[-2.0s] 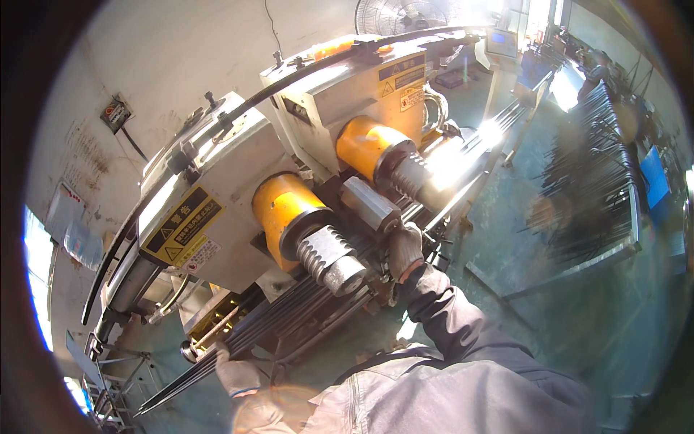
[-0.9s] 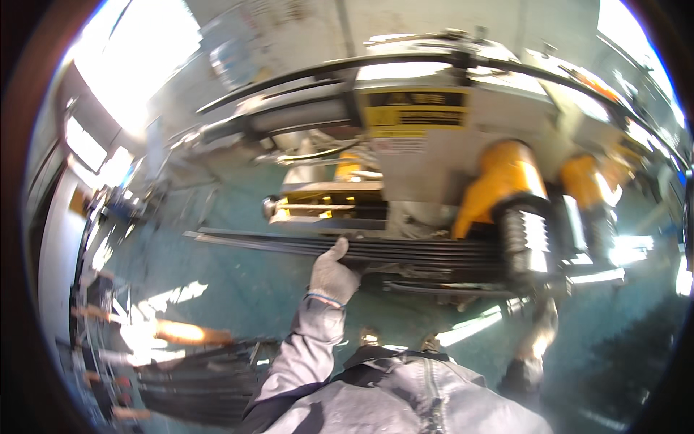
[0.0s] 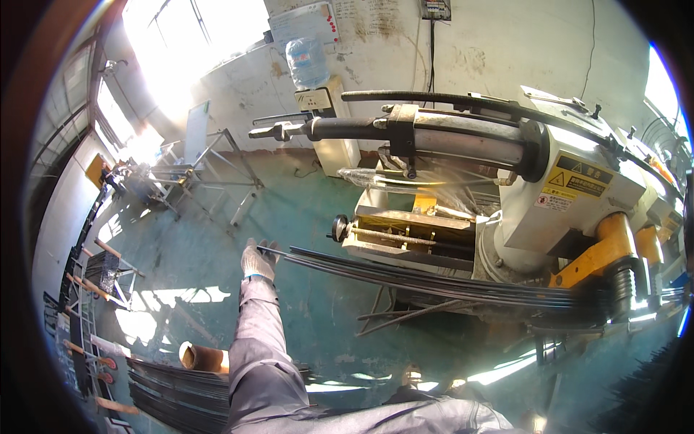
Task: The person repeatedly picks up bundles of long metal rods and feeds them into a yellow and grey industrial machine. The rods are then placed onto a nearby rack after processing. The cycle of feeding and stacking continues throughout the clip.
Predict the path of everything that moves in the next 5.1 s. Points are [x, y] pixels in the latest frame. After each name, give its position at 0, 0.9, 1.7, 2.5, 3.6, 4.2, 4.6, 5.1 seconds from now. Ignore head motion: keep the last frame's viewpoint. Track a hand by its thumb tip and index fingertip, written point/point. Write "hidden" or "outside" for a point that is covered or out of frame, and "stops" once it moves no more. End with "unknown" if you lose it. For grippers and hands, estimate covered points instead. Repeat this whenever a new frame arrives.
bundle of long dark metal rods: [580, 298] [587, 299] [618, 301] [618, 301] [634, 314] stops
left hand: [249, 239]/[258, 240] [291, 251]/[293, 242] [387, 315]/[396, 313] [450, 328]/[452, 320] [520, 176]/[508, 165] [661, 168]/[658, 167] [669, 194]/[673, 192] [674, 197]/[677, 190]
right hand: [525, 396]/[520, 402] [515, 413]/[513, 421] [530, 389]/[532, 392] [575, 366]/[570, 368] [629, 289]/[620, 286] [632, 288]/[633, 277] [629, 284]/[624, 279] [631, 287]/[627, 281]

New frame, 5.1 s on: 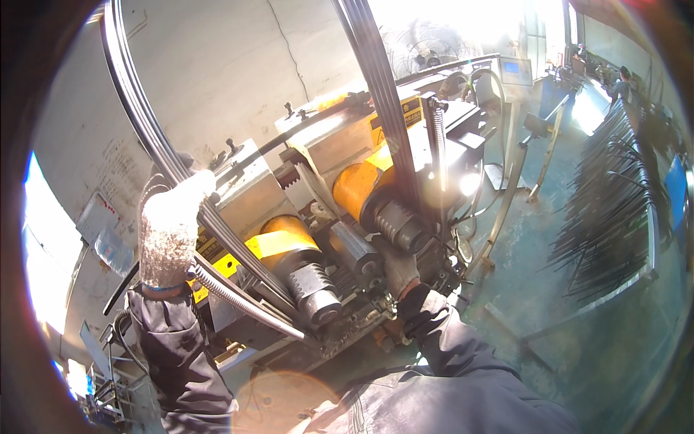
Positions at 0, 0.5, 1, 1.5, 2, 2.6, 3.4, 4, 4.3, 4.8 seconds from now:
bundle of long dark metal rods: [365, 288] [365, 292] [364, 289] [362, 283] [364, 280] [369, 281] [654, 270] hidden hidden hidden
left hand: [203, 199]/[207, 182] [183, 152]/[185, 144] [170, 180]/[166, 166] [185, 227]/[182, 205] [179, 221]/[178, 202] [184, 212]/[181, 189] [466, 411]/[465, 404] [514, 399]/[506, 394] outside unknown
right hand: [375, 247]/[373, 242] [376, 246]/[373, 244] [375, 247]/[375, 243] [376, 251]/[376, 244] [374, 255]/[374, 250] [373, 258]/[368, 250] [661, 271]/[664, 267] [589, 292]/[587, 284] [527, 384]/[527, 375] outside

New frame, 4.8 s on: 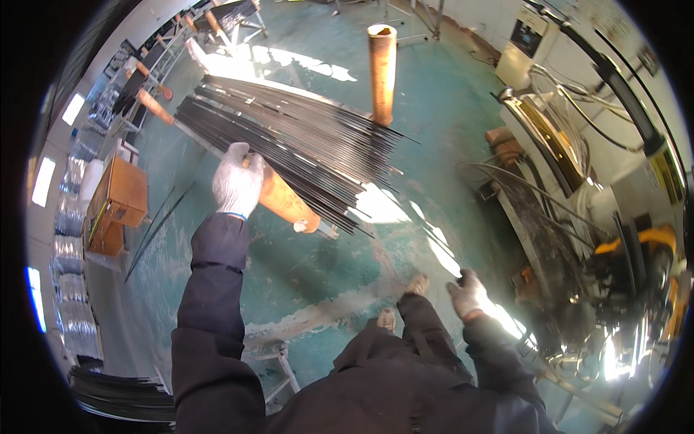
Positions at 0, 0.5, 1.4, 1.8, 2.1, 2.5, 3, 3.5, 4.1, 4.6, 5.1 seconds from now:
bundle of long dark metal rods: hidden [271, 113] [262, 111] [266, 108] [266, 100] [281, 116] [623, 258] [660, 297] [673, 276] [674, 281] [667, 286]
left hand: [255, 156]/[245, 147] [251, 152]/[249, 143] [246, 164]/[245, 165] [249, 159]/[249, 161] [263, 151]/[261, 153] [337, 214]/[344, 216] [393, 194]/[395, 193] [602, 191]/[601, 189] [581, 127]/[581, 135] [606, 160]/[606, 170] [601, 163]/[601, 171]
right hand: [450, 285]/[462, 273] [330, 232]/[345, 205] [352, 229]/[354, 227] [359, 229]/[363, 230] [372, 214]/[386, 218] [514, 344]/[526, 340] [554, 347]/[555, 343] [595, 334]/[596, 327] [629, 323]/[638, 320] [631, 306]/[632, 309] [624, 305]/[623, 305]

